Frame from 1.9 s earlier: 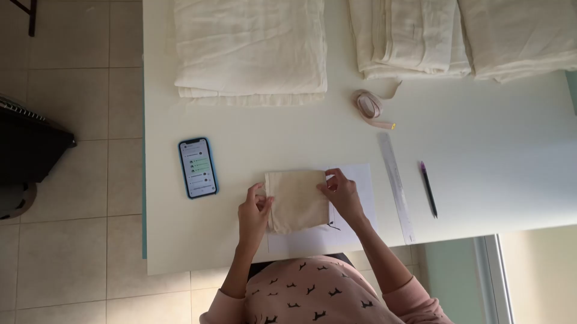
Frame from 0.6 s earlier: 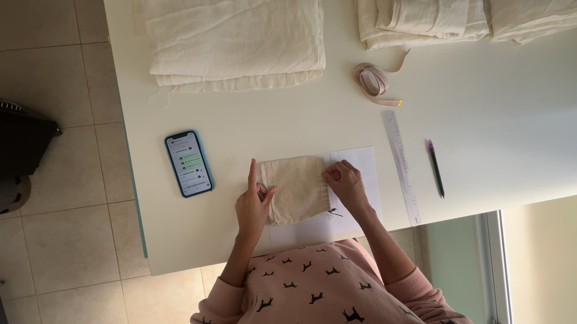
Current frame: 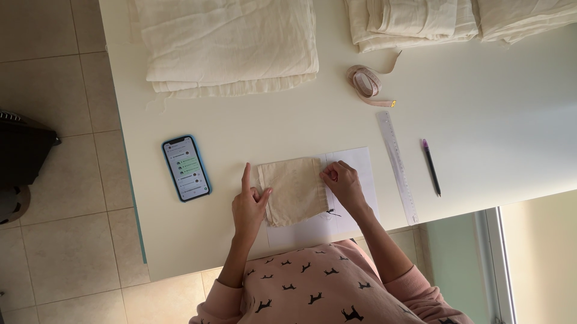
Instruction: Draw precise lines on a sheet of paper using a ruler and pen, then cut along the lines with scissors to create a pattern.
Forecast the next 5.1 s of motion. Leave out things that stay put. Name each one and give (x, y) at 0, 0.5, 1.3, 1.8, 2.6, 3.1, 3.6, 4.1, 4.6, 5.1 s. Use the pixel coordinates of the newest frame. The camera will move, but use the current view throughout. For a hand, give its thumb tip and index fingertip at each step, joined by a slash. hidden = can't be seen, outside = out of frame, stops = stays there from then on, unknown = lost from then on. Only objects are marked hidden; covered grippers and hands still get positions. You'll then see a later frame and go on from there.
white sheet of paper: (320, 197) (320, 197) (320, 197) (320, 197) (320, 199) (316, 178) (296, 159) (294, 160) (301, 162) (301, 162)
clear plastic ruler: (398, 168) (398, 168) (398, 168) (398, 168) (398, 168) (398, 168) (398, 191) (407, 197) (376, 224) (384, 227)
black pen with purple end: (431, 167) (431, 167) (431, 167) (431, 167) (430, 173) (425, 205) (418, 245) (434, 245) (441, 232) (437, 224)
left hand: (267, 190)/(246, 164) (267, 190)/(244, 166) (267, 189)/(245, 164) (269, 188)/(247, 164) (300, 204)/(306, 201) (297, 196)/(304, 187) (305, 200)/(301, 180) (306, 200)/(301, 179) (327, 255)/(339, 245) (337, 251)/(345, 237)
right hand: (324, 177)/(326, 178) (325, 178)/(331, 176) (324, 177)/(331, 175) (330, 176)/(337, 175) (431, 184)/(436, 182) (421, 197)/(416, 178) (401, 230)/(408, 216) (422, 244)/(428, 229) (411, 234)/(410, 219) (409, 227)/(407, 214)

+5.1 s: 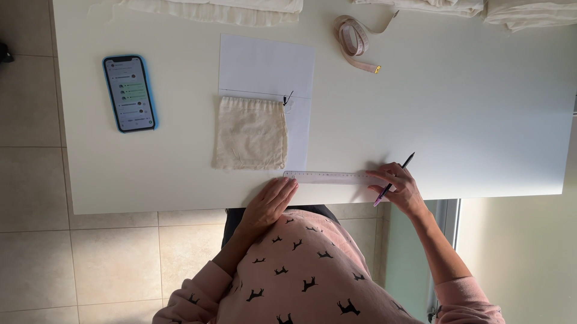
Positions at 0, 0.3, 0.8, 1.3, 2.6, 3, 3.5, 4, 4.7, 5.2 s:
black pen with purple end: (394, 179) (392, 179) (393, 179) (394, 180) (336, 163) (337, 161) (336, 163) (323, 169) stops
right hand: (369, 187)/(368, 173) (366, 187)/(365, 172) (368, 185)/(365, 169) (368, 185)/(366, 171) (318, 152)/(309, 153) (314, 156)/(310, 155) (313, 159)/(309, 163) (302, 168)/(300, 170) stops

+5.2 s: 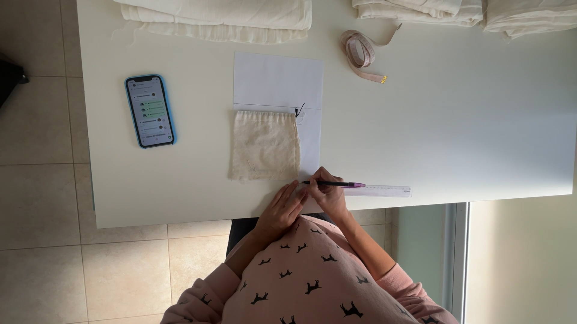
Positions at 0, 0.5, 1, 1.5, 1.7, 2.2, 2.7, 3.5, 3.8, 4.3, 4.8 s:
black pen with purple end: (334, 184) (333, 184) (332, 184) (333, 185) (333, 185) (331, 184) (330, 184) (359, 211) (368, 215) stops
right hand: (312, 181)/(310, 184) (311, 181)/(309, 183) (310, 181)/(308, 184) (311, 181)/(309, 184) (311, 181)/(309, 185) (310, 181)/(308, 184) (309, 181)/(307, 184) (349, 194)/(350, 187) (360, 196)/(359, 190) (363, 194)/(361, 188) (363, 191)/(361, 186)

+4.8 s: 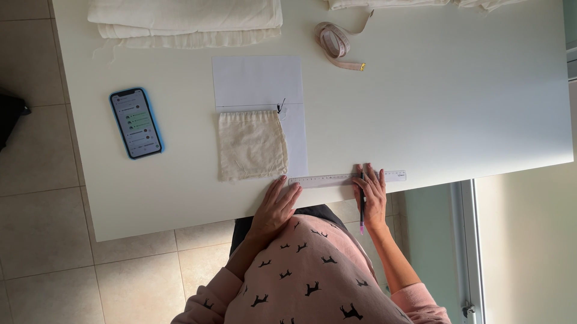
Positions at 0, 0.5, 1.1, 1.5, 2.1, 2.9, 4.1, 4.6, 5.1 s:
clear plastic ruler: (347, 180) (345, 179) (351, 166) (344, 136) (345, 140) (348, 184) (349, 182) (344, 179) (340, 114)
black pen with purple end: (362, 202) (369, 204) (361, 182) (356, 155) (358, 167) (360, 209) (409, 206) (427, 200) (414, 128)
left hand: (297, 203)/(302, 186) (297, 202)/(302, 185) (299, 203)/(295, 177) (292, 159)/(299, 146) (286, 154)/(297, 140) (294, 212)/(296, 198) (296, 210)/(295, 192) (292, 200)/(296, 188) (298, 142)/(307, 124)
right hand: (355, 183)/(352, 179) (356, 182)/(349, 181) (361, 165)/(356, 166) (351, 143)/(351, 137) (350, 147)/(351, 152) (350, 190)/(352, 196) (405, 187)/(415, 189) (412, 172)/(424, 177) (403, 104)/(414, 109)

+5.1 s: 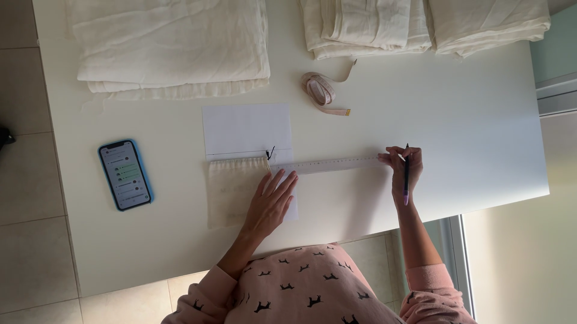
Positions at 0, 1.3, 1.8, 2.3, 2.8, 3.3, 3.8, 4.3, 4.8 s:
cream drawstring pouch: (241, 191) (241, 191) (241, 191) (241, 191) (241, 191) (249, 196) (213, 98) (216, 45) (216, 45)
white sheet of paper: (250, 164) (250, 164) (250, 164) (250, 164) (250, 164) (250, 164) (250, 164) (262, 168) (274, 198)
clear plastic ruler: (333, 164) (331, 158) (330, 158) (331, 156) (341, 166) (379, 183) (380, 173) (360, 187) (319, 181)
black pen with purple end: (407, 175) (322, 150) (308, 153) (309, 152) (359, 193) (389, 205) (392, 206) (376, 213) (336, 197)
left hand: (292, 195)/(300, 178) (296, 191)/(296, 168) (296, 190)/(294, 169) (296, 189)/(293, 169) (289, 187)/(286, 167) (254, 167)/(257, 155) (173, 83)/(175, 81) (262, 170)/(269, 152) (277, 209)/(249, 186)
right hand: (394, 150)/(405, 156) (292, 153)/(292, 149) (285, 160)/(285, 161) (285, 158)/(286, 160) (350, 181)/(350, 171) (397, 192)/(390, 186) (396, 191)/(396, 191) (374, 204)/(378, 201) (327, 186)/(330, 184)

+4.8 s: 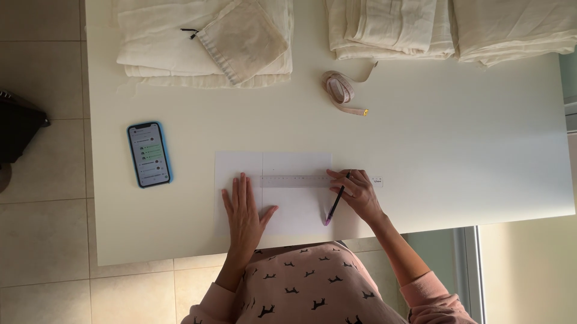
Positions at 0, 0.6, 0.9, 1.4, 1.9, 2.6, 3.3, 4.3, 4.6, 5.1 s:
white sheet of paper: (275, 193) (258, 187) stops
clear plastic ruler: (322, 181) (306, 174) (304, 172) (306, 173) (307, 171) stops
black pen with purple end: (337, 199) (349, 194) (349, 194) (348, 194) (349, 193) stops
left hand: (277, 205)/(251, 179) (291, 205)/(289, 180) (289, 204)/(289, 179) (291, 204)/(290, 180) (291, 202)/(291, 178) (292, 199)/(295, 175) stops
right hand: (329, 186)/(332, 185) (346, 182)/(348, 179) (350, 179)/(348, 177) (353, 177)/(349, 176) (355, 175)/(349, 174) (361, 176)/(352, 170) (364, 179)/(353, 172) (364, 177)/(353, 170) (364, 176)/(354, 168) (360, 174)/(352, 168)

